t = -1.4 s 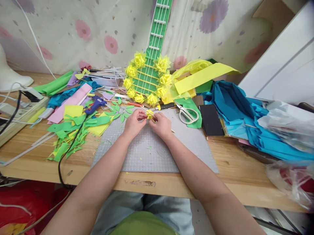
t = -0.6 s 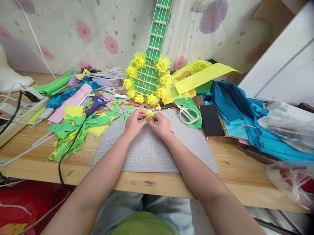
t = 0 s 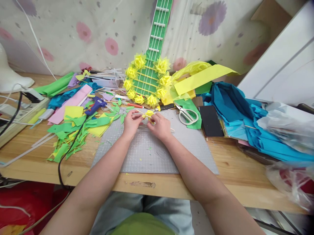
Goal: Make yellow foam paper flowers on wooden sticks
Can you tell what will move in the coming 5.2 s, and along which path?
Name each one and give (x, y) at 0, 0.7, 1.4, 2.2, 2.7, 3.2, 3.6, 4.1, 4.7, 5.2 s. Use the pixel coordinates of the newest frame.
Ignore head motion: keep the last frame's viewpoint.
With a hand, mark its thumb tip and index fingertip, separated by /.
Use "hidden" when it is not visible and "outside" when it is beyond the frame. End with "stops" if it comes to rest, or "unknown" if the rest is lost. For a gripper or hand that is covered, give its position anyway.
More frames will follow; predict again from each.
small yellow paper flower: (149, 114) (150, 113) (148, 116) (151, 116) (144, 110) (145, 111) (146, 110) (143, 110) (144, 112) (141, 111)
thin wooden stick: (155, 121) (154, 120) (164, 114) (161, 116) (153, 120) (154, 121) (153, 121) stops
left hand: (146, 116)/(139, 112) (145, 114)/(142, 112) (144, 115)/(140, 112) (146, 118)/(145, 113) (140, 114)/(137, 110) (142, 117)/(138, 110) (141, 115)/(136, 112) (138, 113)/(130, 114) (139, 115)/(133, 113) (136, 114)/(126, 114)
right hand: (150, 121)/(151, 122) (150, 121)/(150, 122) (160, 115)/(159, 107) (158, 114)/(157, 111) (147, 119)/(149, 122) stops

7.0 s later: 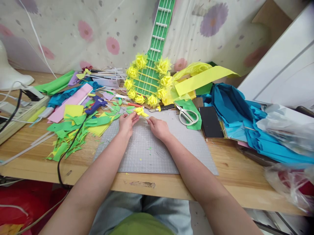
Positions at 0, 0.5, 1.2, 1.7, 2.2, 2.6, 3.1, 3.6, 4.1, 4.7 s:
small yellow paper flower: (140, 112) (140, 112) (140, 112) (140, 111) (132, 108) (142, 113) (150, 112) (150, 116) stops
thin wooden stick: (150, 121) (150, 122) (150, 122) (149, 122) (150, 121) (154, 115) (156, 115) (156, 117) stops
left hand: (135, 113)/(128, 114) (136, 113)/(128, 115) (139, 116)/(129, 113) (136, 113)/(129, 113) (129, 110)/(123, 111) (137, 113)/(135, 111) (142, 116)/(142, 116) (148, 119)/(141, 114) (147, 120)/(143, 114) (144, 120)/(141, 114)
right hand: (148, 120)/(148, 123) (147, 121)/(148, 123) (148, 121)/(148, 124) (147, 121)/(148, 123) (148, 123)/(150, 124) (150, 120)/(151, 117) (154, 119)/(154, 119) (155, 122)/(155, 121) (155, 123)/(154, 122) (154, 123)/(153, 122)

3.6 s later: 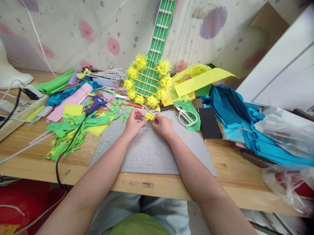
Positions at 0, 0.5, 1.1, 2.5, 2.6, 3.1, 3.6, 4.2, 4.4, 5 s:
small yellow paper flower: (150, 117) (149, 117) (148, 116) (150, 114) (149, 114) (144, 110) (145, 108) (144, 110) stops
thin wooden stick: (155, 117) (155, 118) (154, 120) (152, 122) (152, 121) (148, 122) (152, 121) stops
left hand: (148, 120)/(141, 114) (146, 121)/(142, 114) (143, 120)/(141, 114) (146, 118)/(144, 114) (146, 118)/(145, 114) (140, 115)/(131, 114) (141, 116)/(136, 108) (141, 115)/(135, 111) (140, 114)/(131, 113) (139, 114)/(133, 113)
right hand: (155, 122)/(154, 122) (154, 123)/(153, 123) (153, 123)/(152, 123) (153, 123)/(151, 123) (153, 122)/(152, 123) (147, 122)/(149, 124) (151, 121)/(150, 123) stops

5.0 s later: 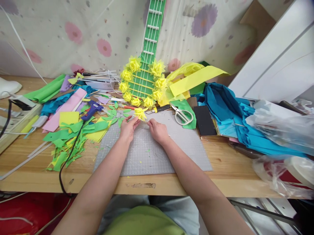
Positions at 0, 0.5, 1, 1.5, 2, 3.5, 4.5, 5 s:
small yellow paper flower: (140, 114) (142, 115) (145, 115) (148, 116) (139, 115) (135, 115) stops
thin wooden stick: (149, 124) (150, 127) (152, 129) (158, 137) (150, 129) (147, 126) stops
left hand: (137, 117)/(131, 117) (140, 119)/(133, 117) (143, 119)/(137, 116) (144, 119)/(138, 118) (139, 117)/(130, 120) (134, 117)/(126, 116) (133, 117)/(127, 118) (136, 118)/(127, 118)
right hand: (148, 123)/(149, 124) (151, 119)/(150, 114) (149, 120)/(147, 119) (149, 121)/(148, 120) (146, 128)/(150, 128) (146, 125)/(146, 128) stops

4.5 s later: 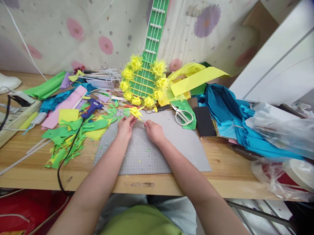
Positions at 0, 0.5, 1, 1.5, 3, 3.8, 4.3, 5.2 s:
small yellow paper flower: (135, 113) (137, 113) (137, 111) (132, 112) (152, 115) (151, 117) (151, 118) (145, 112)
thin wooden stick: (146, 124) (147, 124) (147, 123) (155, 117) (157, 119) (158, 118) (158, 118) (151, 122)
left hand: (133, 116)/(127, 117) (137, 117)/(127, 117) (135, 116)/(128, 115) (130, 114)/(122, 112) (148, 118)/(140, 114) (148, 119)/(142, 115) (149, 119)/(144, 114) (141, 118)/(137, 113)
right hand: (145, 124)/(145, 126) (146, 123)/(145, 127) (146, 124)/(146, 125) (154, 121)/(154, 121) (155, 121)/(156, 122) (157, 120)/(157, 121) (156, 120)/(157, 120) (149, 121)/(150, 124)

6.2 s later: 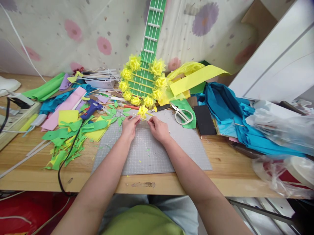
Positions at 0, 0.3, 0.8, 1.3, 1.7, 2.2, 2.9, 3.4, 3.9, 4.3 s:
left hand: (139, 116)/(132, 116) (141, 117)/(134, 116) (145, 118)/(139, 116) (144, 117)/(134, 117) (143, 116)/(133, 118) (142, 116)/(135, 115) (141, 116)/(131, 118) stops
right hand: (149, 122)/(149, 123) (151, 121)/(152, 119) (150, 119)/(152, 116) (149, 119)/(151, 116) (147, 124)/(151, 120) (148, 122)/(152, 125) (146, 124)/(150, 126) stops

